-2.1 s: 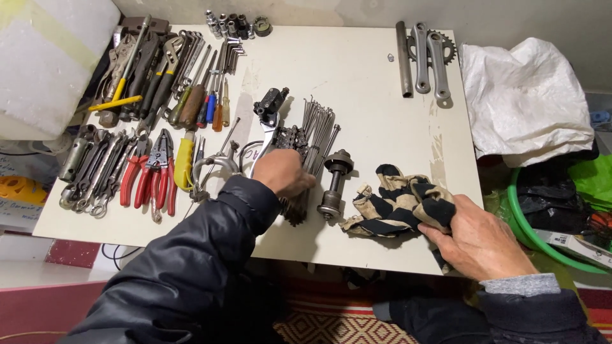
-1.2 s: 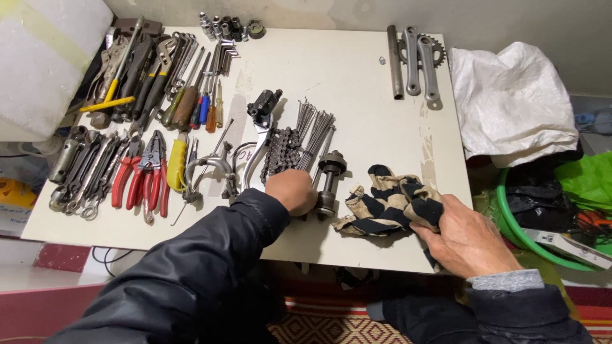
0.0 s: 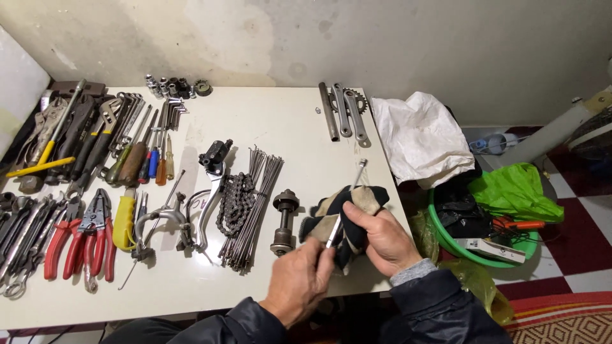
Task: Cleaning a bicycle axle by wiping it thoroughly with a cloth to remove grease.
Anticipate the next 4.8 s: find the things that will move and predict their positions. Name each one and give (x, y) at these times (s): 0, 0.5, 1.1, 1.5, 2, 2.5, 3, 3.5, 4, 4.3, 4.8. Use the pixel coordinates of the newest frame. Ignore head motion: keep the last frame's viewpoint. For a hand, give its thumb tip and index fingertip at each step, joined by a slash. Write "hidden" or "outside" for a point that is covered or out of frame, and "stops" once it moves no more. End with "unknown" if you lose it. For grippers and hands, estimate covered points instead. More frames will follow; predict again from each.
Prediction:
long steel bicycle axle: (338, 223) (261, 221) (334, 218) (356, 230) (356, 201) (355, 228) (353, 215) (350, 200) (358, 226) (339, 214) (370, 229)
black and beige striped cloth: (346, 216) (364, 224) (336, 224) (371, 207) (332, 224) (376, 205) (356, 214) (339, 228) (368, 209) (359, 233) (400, 199)
left hand: (330, 251)/(323, 259) (264, 237)/(255, 249) (323, 254)/(311, 263) (338, 256)/(336, 273) (326, 233)/(329, 252) (333, 248)/(333, 272) (332, 248)/(332, 257) (327, 233)/(322, 257) (335, 249)/(338, 271) (321, 239)/(329, 253) (339, 261)/(342, 278)
right hand: (345, 204)/(335, 208) (348, 220)/(368, 219) (337, 203)/(317, 223) (392, 167)/(378, 167) (337, 208)/(327, 221) (401, 166)/(383, 171) (364, 183)/(355, 195) (328, 216)/(325, 223) (379, 178)/(369, 185) (359, 197)/(344, 207) (411, 169)/(402, 164)

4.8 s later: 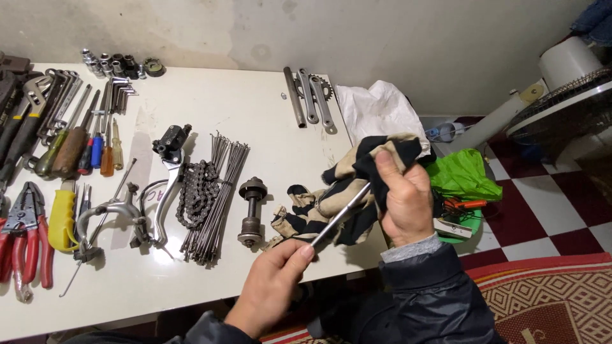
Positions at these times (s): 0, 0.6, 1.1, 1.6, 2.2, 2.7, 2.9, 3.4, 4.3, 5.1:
long steel bicycle axle: (340, 215) (327, 217) (325, 213) (318, 208) (330, 216) (334, 222) (320, 214) (333, 220) (329, 215) (323, 214)
black and beige striped cloth: (369, 183) (369, 196) (369, 193) (363, 187) (365, 188) (362, 192) (363, 192) (359, 194) (345, 193) (348, 194)
left hand: (310, 249)/(314, 265) (301, 249)/(291, 260) (298, 242)/(287, 254) (293, 232)/(298, 258) (306, 247)/(304, 265) (305, 247)/(309, 274) (297, 242)/(285, 257) (310, 241)/(307, 266) (307, 243)/(306, 260) (305, 246)/(311, 251)
right hand: (379, 153)/(370, 149) (369, 155)/(369, 182) (373, 153)/(367, 162) (402, 144)/(372, 145) (387, 154)/(381, 154) (384, 157)/(379, 147) (369, 156)/(370, 154) (388, 154)/(382, 146) (381, 156)/(370, 151) (368, 154)/(353, 156)

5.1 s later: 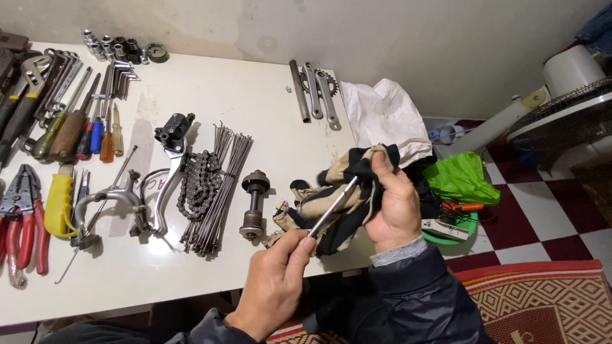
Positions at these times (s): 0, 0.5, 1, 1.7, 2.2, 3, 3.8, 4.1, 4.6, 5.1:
long steel bicycle axle: (330, 212) (322, 213) (341, 219) (324, 215) (319, 197) (321, 194) (314, 209) (319, 216) (315, 211) (318, 196)
black and beige striped cloth: (356, 193) (337, 205) (355, 198) (355, 197) (316, 223) (319, 222) (323, 216) (350, 202) (331, 212) (316, 219)
left hand: (310, 243)/(316, 249) (305, 235)/(314, 253) (317, 242)/(322, 261) (307, 241)/(298, 254) (299, 231)/(295, 237) (301, 222)/(305, 244) (298, 234)/(288, 248) (306, 240)/(307, 251) (301, 235)/(296, 251) (303, 239)/(311, 242)
right hand: (378, 154)/(362, 155) (357, 166)/(351, 169) (391, 160)/(382, 153) (377, 153)/(366, 157) (314, 197)/(311, 198) (316, 199)/(313, 209) (326, 186)/(323, 189) (367, 159)/(359, 162) (342, 174)/(338, 178) (309, 199)/(311, 191)

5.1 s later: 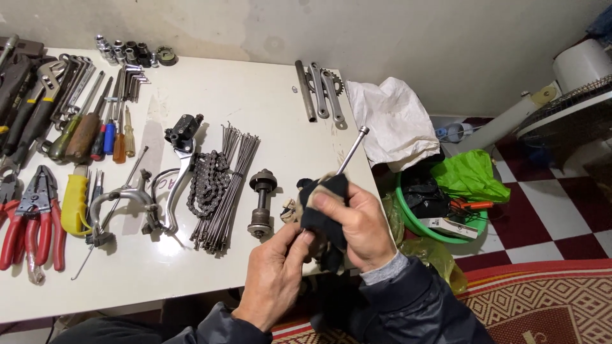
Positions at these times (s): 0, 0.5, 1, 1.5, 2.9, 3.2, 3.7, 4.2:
long steel bicycle axle: (325, 193) (341, 219) (338, 214) (309, 189) (327, 200) (326, 217) (328, 213) (344, 222)
black and beige striped cloth: (323, 216) (378, 186) (353, 197) (324, 217) (345, 216) (349, 211) (367, 197) (383, 193)
left hand: (310, 236)/(318, 239) (321, 252)/(324, 267) (321, 244)/(330, 261) (287, 205)/(307, 181) (312, 229)/(323, 235) (313, 240)/(315, 236) (311, 240)/(313, 237) (321, 251)/(322, 258)
right hand: (316, 197)/(318, 188) (390, 153)/(389, 147) (373, 166)/(352, 166) (309, 212)/(304, 209) (349, 184)/(345, 194) (359, 175)/(351, 173) (390, 171)/(388, 151) (402, 162)/(397, 162)

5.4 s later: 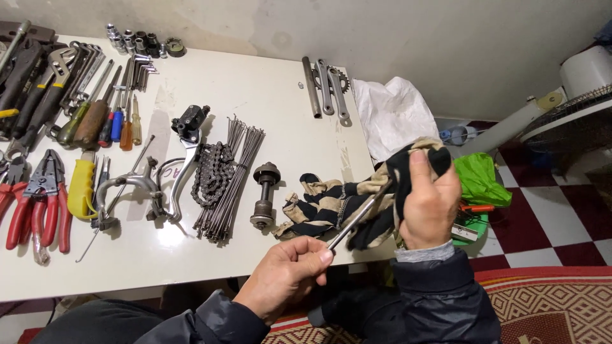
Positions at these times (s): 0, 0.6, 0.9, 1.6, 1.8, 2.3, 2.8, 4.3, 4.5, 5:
long steel bicycle axle: (351, 225) (344, 226) (334, 216) (327, 214) (327, 212) (346, 228) (341, 226) (340, 231) (334, 213) (329, 216)
black and beige striped cloth: (397, 189) (387, 197) (365, 198) (334, 210) (360, 203) (378, 200) (383, 198) (350, 206) (326, 219) (336, 227)
left hand: (331, 253)/(326, 259) (325, 247)/(320, 260) (319, 235)/(326, 250) (314, 231)/(320, 245) (317, 238)/(312, 247) (324, 251)/(323, 265) (320, 244)/(322, 268) (326, 247)/(335, 266) (318, 238)/(319, 260) (317, 239)/(316, 248)
right hand: (419, 154)/(413, 156) (418, 155)/(407, 151) (390, 168)/(372, 168) (335, 193)/(343, 164) (377, 166)/(372, 163) (395, 163)/(385, 164) (419, 162)/(407, 162) (377, 182)/(361, 166) (332, 207)/(325, 185) (329, 203)/(333, 201)

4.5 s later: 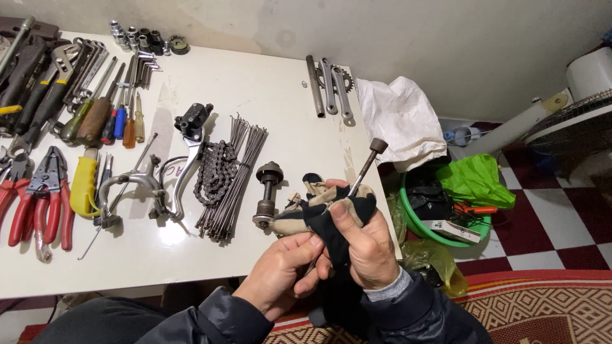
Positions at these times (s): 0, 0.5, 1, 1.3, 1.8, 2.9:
long steel bicycle axle: (338, 212) (332, 215) (334, 221) (333, 222) (328, 221) (281, 172)
black and beige striped cloth: (330, 218) (340, 226) (384, 201) (384, 218) (395, 219) (384, 218)
left hand: (321, 237)/(322, 259) (320, 238)/(319, 247) (317, 243)/(315, 249) (310, 240)/(311, 244) (302, 230)/(303, 245) (297, 170)/(310, 175)
right hand: (335, 206)/(329, 184) (333, 201)/(337, 200) (417, 162)/(399, 152) (401, 169)/(385, 170) (402, 185)/(391, 179) (410, 174)/(396, 170)

